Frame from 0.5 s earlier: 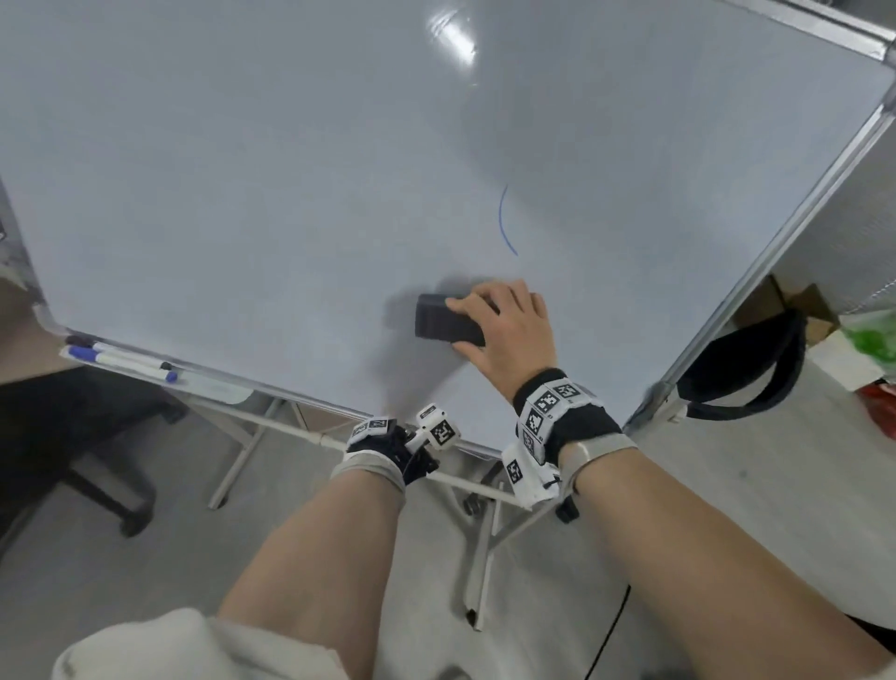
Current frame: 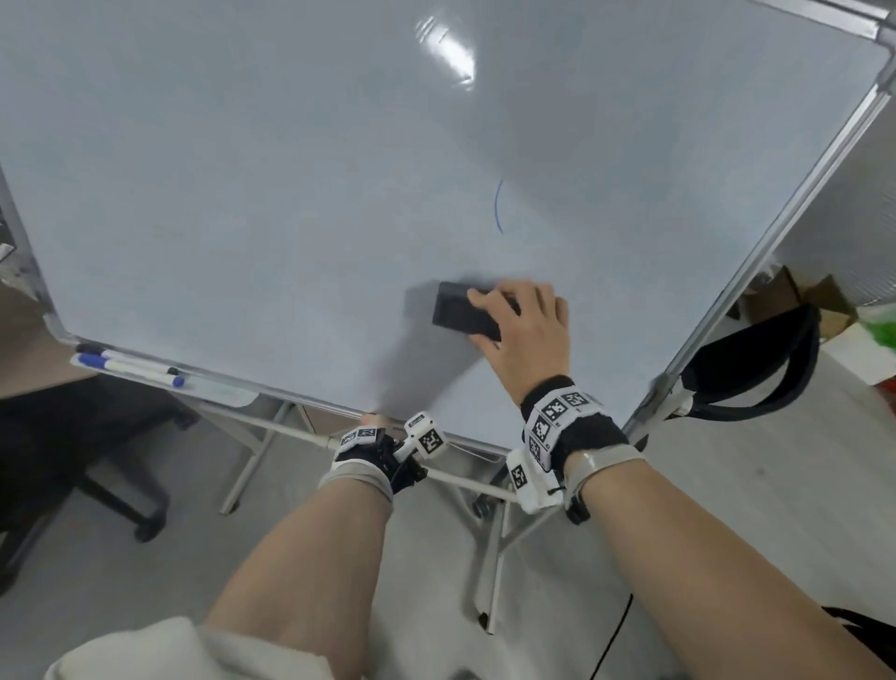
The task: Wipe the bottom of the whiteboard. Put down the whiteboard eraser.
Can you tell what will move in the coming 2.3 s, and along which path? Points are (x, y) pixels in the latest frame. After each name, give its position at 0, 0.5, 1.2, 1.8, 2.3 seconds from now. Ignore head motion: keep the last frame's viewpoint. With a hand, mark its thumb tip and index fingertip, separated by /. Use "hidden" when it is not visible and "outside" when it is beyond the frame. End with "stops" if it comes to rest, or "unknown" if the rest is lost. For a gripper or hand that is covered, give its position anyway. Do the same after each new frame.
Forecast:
black whiteboard eraser: (476, 311) (451, 249) (431, 249) (216, 353) (196, 382)
left hand: (422, 461)/(398, 451) (421, 459)/(371, 425) (385, 426)/(372, 435) (148, 373)/(170, 376) (149, 368)/(162, 378)
right hand: (476, 337)/(479, 295) (455, 273)/(456, 220) (432, 273)/(436, 224) (216, 378)/(211, 336) (191, 395)/(205, 375)

